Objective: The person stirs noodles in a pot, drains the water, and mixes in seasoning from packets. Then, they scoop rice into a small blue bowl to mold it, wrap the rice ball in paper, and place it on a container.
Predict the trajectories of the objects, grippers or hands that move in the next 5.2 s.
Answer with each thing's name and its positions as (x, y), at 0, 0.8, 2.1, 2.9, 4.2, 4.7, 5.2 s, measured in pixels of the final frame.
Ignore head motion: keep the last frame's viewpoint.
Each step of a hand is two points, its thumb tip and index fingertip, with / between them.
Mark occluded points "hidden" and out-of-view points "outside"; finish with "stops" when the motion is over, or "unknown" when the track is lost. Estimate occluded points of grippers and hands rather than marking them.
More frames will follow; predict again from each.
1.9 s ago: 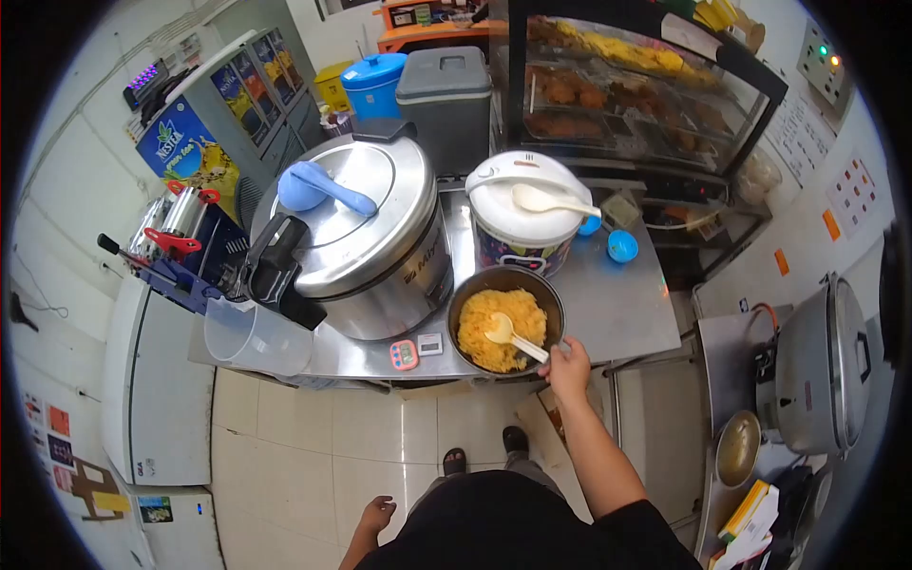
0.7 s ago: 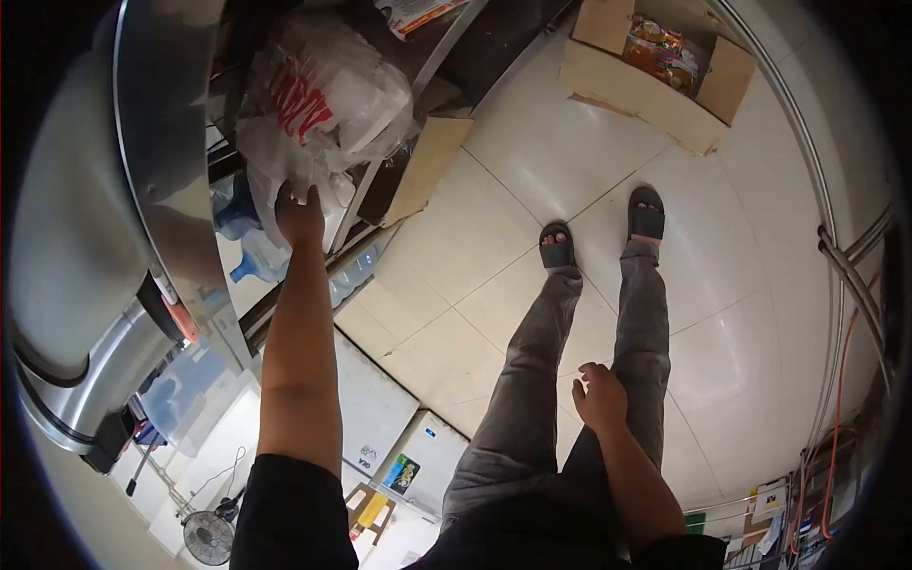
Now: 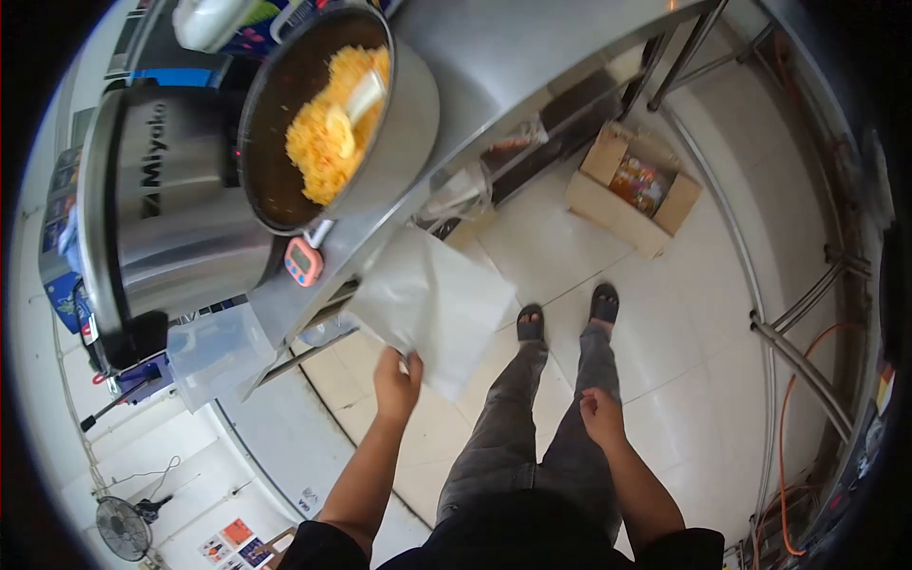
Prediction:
white wrapping paper sheet: (430, 306) outside outside stops
left hand: (410, 355)/(405, 346) outside (554, 100)/(525, 34) (575, 250)/(581, 210) unknown
right hand: (584, 403)/(585, 395) (719, 402)/(726, 391) outside unknown

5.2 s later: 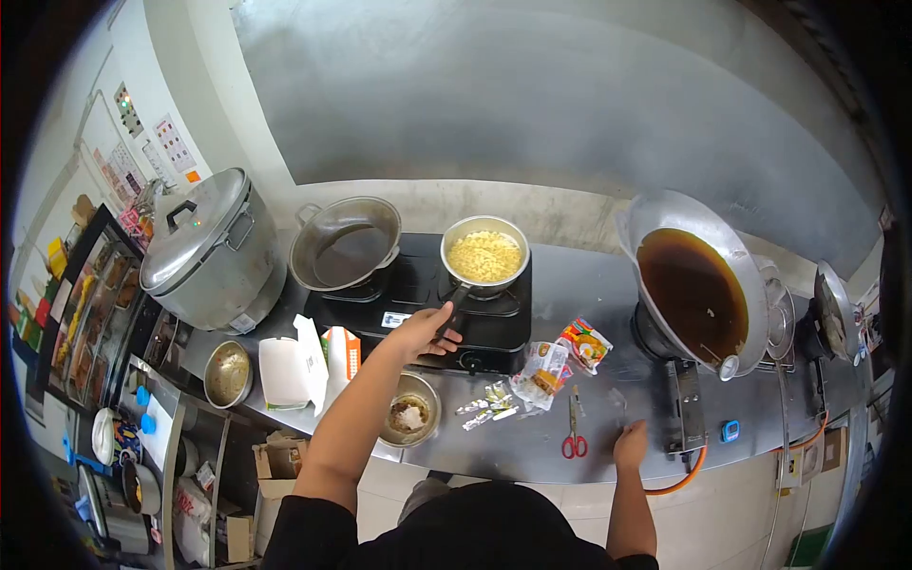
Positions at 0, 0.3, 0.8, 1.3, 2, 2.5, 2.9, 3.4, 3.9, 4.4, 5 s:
metal fork: (620, 406) (632, 418) (552, 326) (402, 366) (357, 397) (351, 386) (368, 397) (357, 408) (344, 399) (349, 392) (364, 390)
saucepan with black handle: (484, 254) (483, 257) (447, 311) (391, 385) (374, 395) (364, 387) (355, 386) (360, 390) (364, 394) (353, 392) (349, 395)
cooked noodles: (483, 256) (484, 258) (447, 317) (387, 392) (372, 397) (356, 389) (351, 395) (357, 396) (356, 398) (341, 391) (346, 395)
left hand: (449, 307)/(453, 324) (459, 308)/(462, 325) (408, 390)/(414, 407) (349, 463)/(355, 476) (333, 468)/(337, 476) (324, 462)/(328, 468) (317, 462)/(322, 469) (325, 467)/(326, 475) (328, 472)/(329, 475) (321, 470)/(323, 478) (318, 471)/(324, 479)
right hand: (626, 429)/(631, 427) (634, 439)/(634, 434) (609, 357)/(608, 353) (421, 352)/(424, 350) (388, 381)/(385, 385) (380, 368)/(378, 376) (397, 380)/(399, 381) (390, 400)/(395, 394) (374, 389)/(381, 391) (382, 382)/(385, 390) (398, 380)/(397, 390)

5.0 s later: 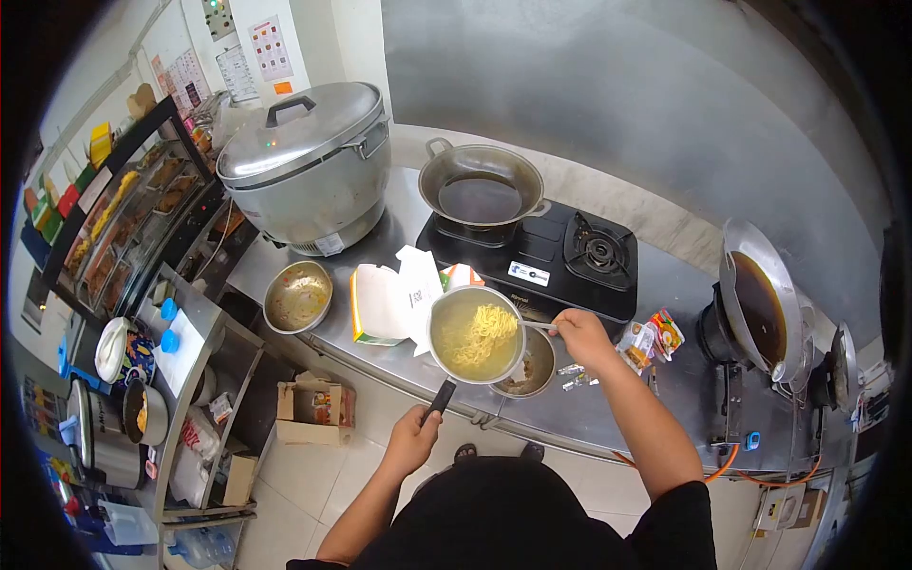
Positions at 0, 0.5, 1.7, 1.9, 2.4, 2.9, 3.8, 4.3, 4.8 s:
metal fork: (534, 325) (535, 312) (583, 285) (590, 278) (610, 270) (583, 317) (585, 333) (512, 350) (523, 362)
saucepan with black handle: (476, 335) (477, 337) (481, 348) (481, 351) (470, 366) (469, 379) (483, 371) (486, 366) (482, 360)
cooked noodles: (486, 332) (492, 325) (526, 303) (534, 298) (549, 292) (539, 338) (548, 372) stops
left hand: (438, 414)/(437, 424) (437, 414)/(439, 426) (437, 429)/(441, 440) (438, 433)/(442, 444) (438, 451)/(442, 461) (457, 470)/(462, 479) (474, 462)/(481, 469) (474, 458)/(479, 467) (471, 451)/(474, 460)
right hand: (557, 322)/(551, 333) (561, 308)/(555, 320) (614, 280)/(606, 293) (624, 275)/(616, 290) (635, 262)/(629, 276) (599, 307)/(596, 318) (596, 336)/(595, 330) (516, 340)/(513, 335) (525, 341)/(521, 340)

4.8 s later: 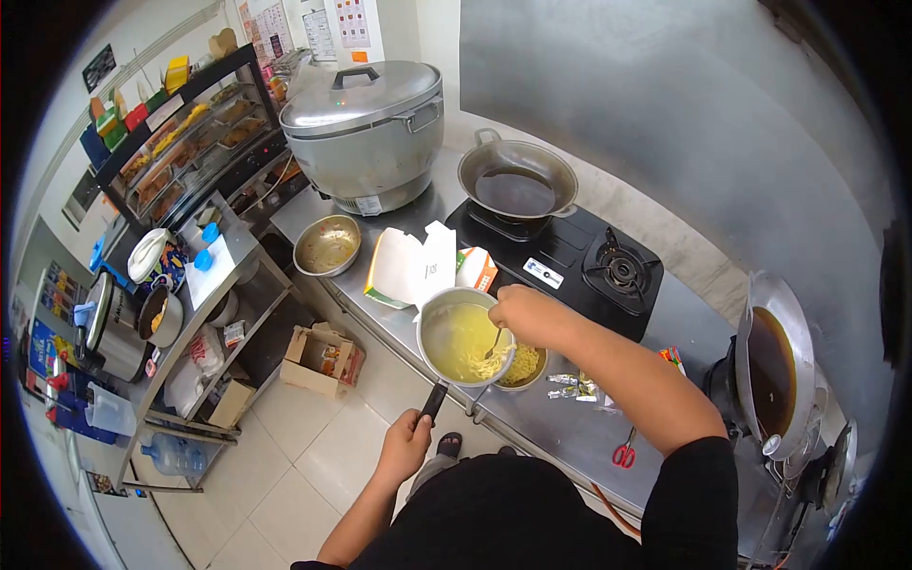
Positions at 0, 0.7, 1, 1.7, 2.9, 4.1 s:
metal fork: (494, 342) (514, 312) (529, 322) (503, 314) (528, 365) (528, 365)
saucepan with black handle: (466, 336) (463, 329) (461, 330) (463, 329) (612, 262) (635, 251)
left hand: (429, 419)/(431, 429) (428, 414)/(431, 425) (427, 414)/(431, 424) (427, 413)/(430, 423) (580, 323)/(579, 339) (629, 298)/(627, 313)
right hand: (509, 327)/(506, 325) (540, 319)/(532, 314) (553, 318)/(547, 313) (537, 310)/(530, 301) (598, 465)/(610, 445) (630, 471)/(632, 465)

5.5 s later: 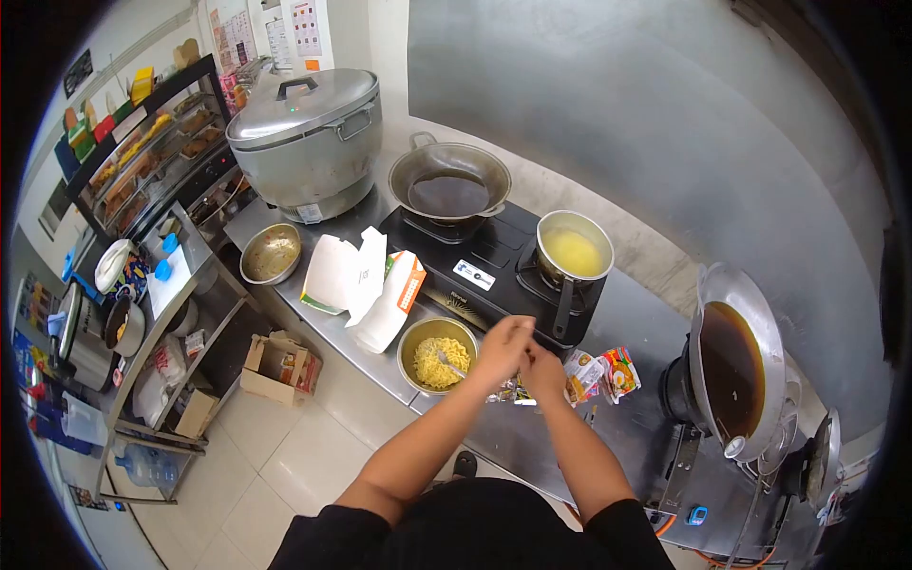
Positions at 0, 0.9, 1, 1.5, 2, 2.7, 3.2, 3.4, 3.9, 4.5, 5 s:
instant noodle packet: (618, 372) (618, 372) (618, 372) (618, 372) (623, 362) (525, 448) (456, 424) (439, 435) (415, 432) stops
left hand: (527, 322)/(532, 320) (291, 405)/(298, 402) (284, 411)/(290, 408) (300, 445)/(299, 441) (324, 445)/(326, 436) (503, 428)/(494, 428) (450, 438)/(447, 430) (431, 439)/(434, 429) (403, 426)/(404, 420) (399, 426)/(399, 421) (404, 405)/(404, 403)
right hand: (523, 355)/(531, 359) (516, 345)/(522, 343) (515, 345)/(522, 344) (586, 397)/(597, 382) (614, 381)/(637, 359) (547, 450)/(533, 432) (455, 441)/(461, 427) (444, 443)/(447, 436) (423, 435)/(421, 430) (440, 425)/(452, 421) (413, 462)/(416, 455)

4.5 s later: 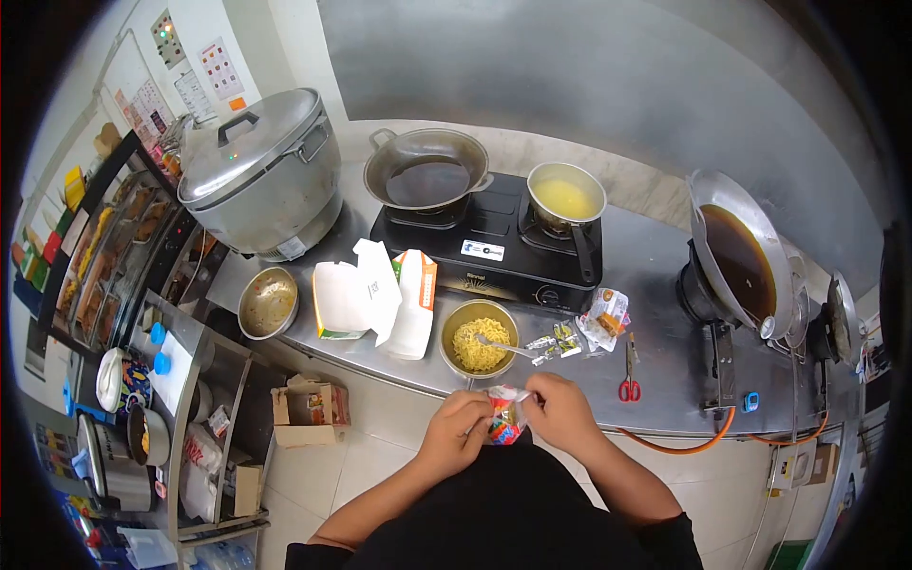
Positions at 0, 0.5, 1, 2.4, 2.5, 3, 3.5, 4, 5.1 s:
instant noodle packet: (504, 416) (505, 420) (532, 418) (558, 412) (559, 414) (552, 345) (542, 211) (500, 207) (645, 315)
dry noodle block: hidden hidden hidden (550, 417) (548, 421) (576, 302) (590, 181) (564, 203) (564, 203)
left hand: (490, 418)/(490, 413) (486, 396)/(485, 395) (530, 398)/(530, 394) (563, 434)/(564, 392) (561, 436)/(564, 395) (536, 365)/(531, 342) (503, 232)/(505, 233) (467, 230)/(469, 229) (585, 366)/(586, 361)
right hand: (523, 401)/(533, 392) (520, 445)/(520, 438) (551, 414)/(540, 406) (615, 381)/(604, 376) (589, 400)/(574, 399) (584, 355)/(577, 338) (610, 177)/(608, 188) (576, 170)/(578, 161) (657, 315)/(655, 312)

